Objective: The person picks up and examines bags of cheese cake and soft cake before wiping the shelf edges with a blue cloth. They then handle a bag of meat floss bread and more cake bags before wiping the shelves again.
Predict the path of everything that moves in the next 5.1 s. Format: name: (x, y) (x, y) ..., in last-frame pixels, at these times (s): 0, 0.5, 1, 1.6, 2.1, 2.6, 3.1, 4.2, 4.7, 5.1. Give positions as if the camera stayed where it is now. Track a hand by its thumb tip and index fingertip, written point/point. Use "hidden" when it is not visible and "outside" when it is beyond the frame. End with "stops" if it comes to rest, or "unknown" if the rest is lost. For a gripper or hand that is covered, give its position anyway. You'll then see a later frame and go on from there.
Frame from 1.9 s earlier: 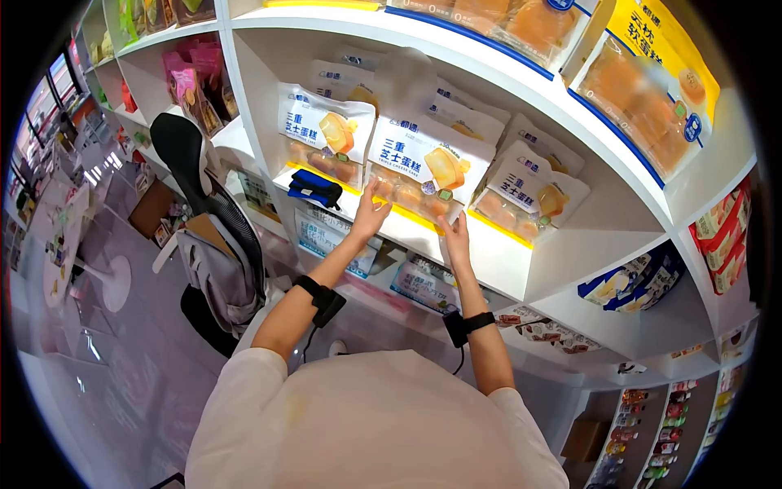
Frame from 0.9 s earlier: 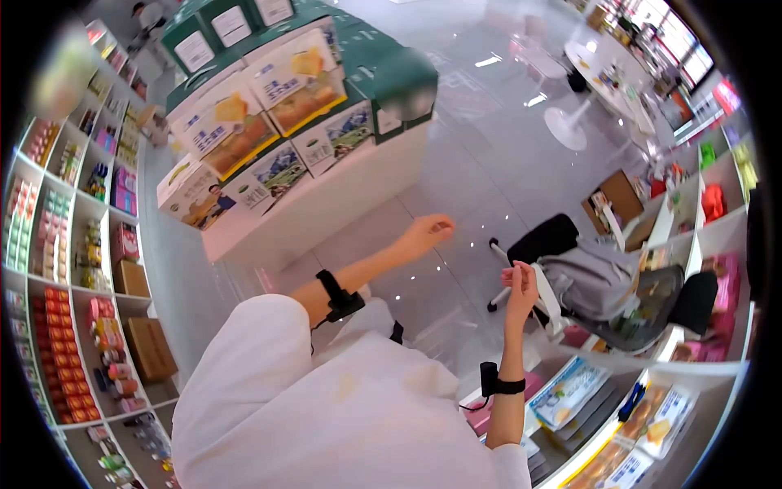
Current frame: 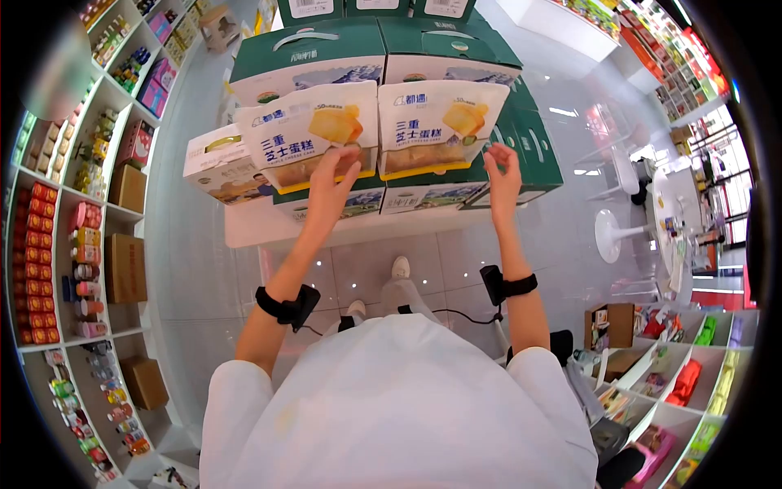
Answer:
white triple cheese cake bag: (436, 127) (435, 125) (512, 178) (483, 488) outside outside outside stops
left hand: (357, 167)/(355, 152) (390, 108)/(387, 109) (461, 134)/(460, 131) (518, 455)/(520, 454) outside outside outside outside outside (480, 458)/(485, 453)
right hand: (485, 154)/(494, 144) (486, 110)/(486, 109) (564, 210)/(565, 209) outside outside outside outside outside outside (466, 483)/(468, 479)

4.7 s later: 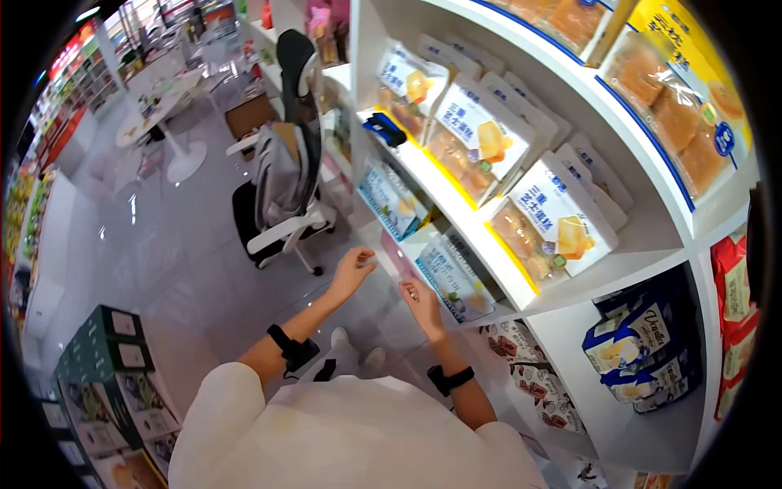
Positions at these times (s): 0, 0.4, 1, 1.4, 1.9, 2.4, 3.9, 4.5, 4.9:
white triple cheese cake bag: (122, 472) (122, 472) (122, 472) (135, 487) (128, 481) (168, 453) (443, 171) (438, 230) (437, 158)
left hand: (374, 264)/(370, 254) (238, 335)/(235, 329) outside outside outside (146, 470)/(148, 471) (407, 99)/(409, 100) (423, 161)/(419, 160) (422, 93)/(418, 95)
right hand: (401, 288)/(403, 284) (277, 332)/(279, 326) (157, 465)/(155, 460) (109, 461)/(96, 449) (103, 455)/(102, 453) (155, 443)/(158, 440) (498, 192)/(501, 206) (496, 262)/(497, 272) (499, 167)/(498, 176)

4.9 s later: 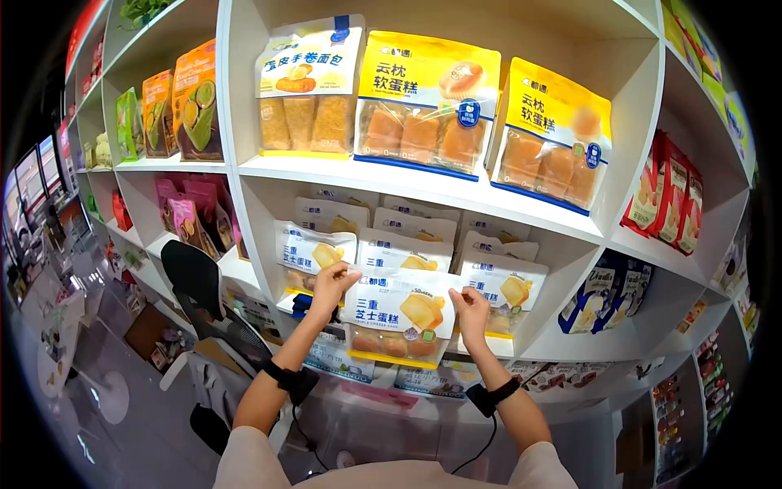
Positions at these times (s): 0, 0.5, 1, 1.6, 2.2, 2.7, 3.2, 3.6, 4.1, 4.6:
left hand: (360, 275)/(356, 277) (359, 323)/(343, 312) (360, 326)/(355, 320) (353, 319)/(350, 317) (363, 317)/(358, 316) (359, 322)/(353, 317) (354, 325)/(350, 317) (348, 328)/(344, 321) (332, 359)/(330, 356) (310, 301)/(313, 316)
right hand: (450, 293)/(452, 299) (441, 295)/(444, 299) (413, 340)/(432, 322) (412, 335)/(433, 318) (422, 335)/(435, 320) (423, 344)/(436, 328) (419, 340)/(429, 327) (418, 343)/(431, 326) (451, 361)/(457, 352) (446, 376)/(444, 376)

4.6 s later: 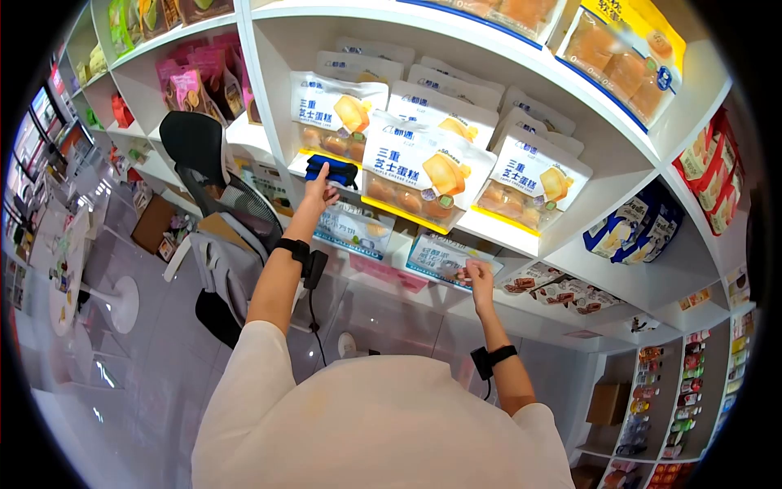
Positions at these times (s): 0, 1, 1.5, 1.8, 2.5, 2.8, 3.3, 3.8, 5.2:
white triple cheese cake bag: (423, 172) (423, 172) (423, 172) (423, 172) (423, 172) (423, 172) (423, 172) (420, 173) (481, 287)
folded blue and black cloth: (331, 171) (382, 285) (480, 314) (599, 262) (578, 254) stops
left hand: (327, 162)/(328, 180) (380, 288)/(380, 277) (476, 298)/(473, 303) (457, 286)/(456, 288) (373, 260)/(374, 263) (370, 230)/(365, 225) (351, 193)/(351, 196) (371, 195)/(380, 208) (441, 268)/(455, 277)
right hand: (468, 263)/(465, 262) (405, 289)/(405, 268) (483, 318)/(493, 301) (589, 277)/(603, 265) (566, 290)/(569, 284) (554, 281)/(556, 275) (494, 206)/(496, 195) (444, 142)/(454, 133) (558, 271)/(561, 272)

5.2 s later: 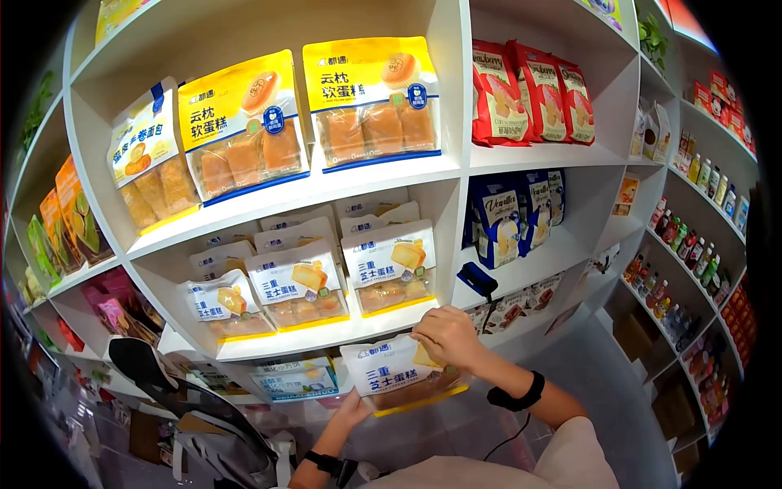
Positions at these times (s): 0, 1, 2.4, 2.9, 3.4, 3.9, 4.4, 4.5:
white triple cheese cake bag: (404, 372) (499, 353) (405, 260) (398, 229) (436, 220) (444, 193) (342, 117) (307, 117)
yellow soft cake bag: (244, 127) (244, 127) (244, 127) (244, 127) (243, 130) (221, 131) (137, 270) (134, 284)
left hand: (363, 377)/(380, 377) (460, 375)/(474, 377) (166, 155)/(172, 155) (184, 75)/(186, 61) (237, 72)/(230, 70) (196, 47)/(193, 54) (86, 181)/(82, 197) (79, 206)/(75, 222)
right hand: (412, 336)/(418, 334) (542, 322)/(545, 317) (436, 189)/(438, 178) (437, 147)/(443, 138) (475, 149)/(480, 142) (490, 111)/(492, 107) (349, 5)/(355, 6) (309, 6)/(315, 6)

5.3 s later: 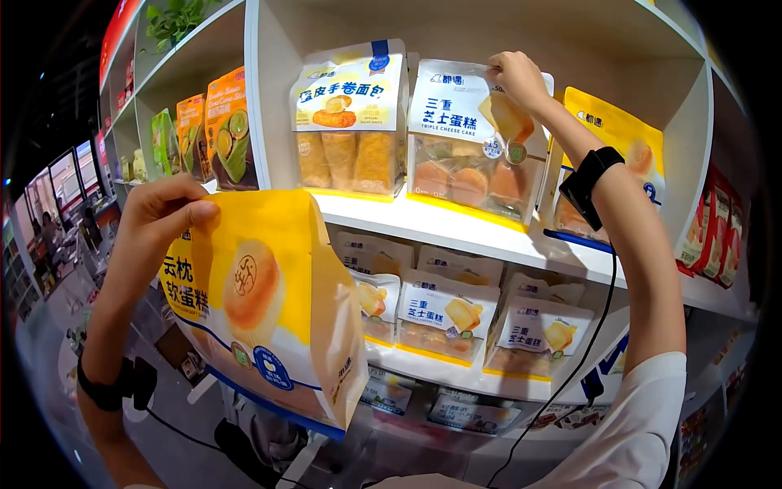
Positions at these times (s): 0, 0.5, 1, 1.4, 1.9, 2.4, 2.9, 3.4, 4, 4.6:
white triple cheese cake bag: (477, 141) (481, 141) (483, 134) (481, 136) (525, 148) hidden hidden hidden hidden hidden
yellow soft cake bag: (263, 306) (289, 303) (281, 325) (294, 307) (392, 157) (521, 154) (524, 176) (473, 152) (481, 145) (483, 143)
left hand: (211, 208)/(203, 218) (246, 211)/(238, 216) (235, 232)/(227, 234) (245, 212)/(239, 224) (362, 17)/(343, 34) (519, 53)/(505, 56) (450, 85)/(411, 53) (403, 195)/(387, 161) (411, 191)/(400, 179) (412, 196)/(408, 170)
right hand: (491, 72)/(490, 69) (472, 197)/(419, 162) (474, 169)/(430, 151) (463, 127)/(454, 93) (569, 146)/(551, 152) (559, 251)/(572, 230) (557, 257)/(570, 254) (526, 235)/(541, 239) (531, 219)/(542, 233) (530, 211)/(542, 228)

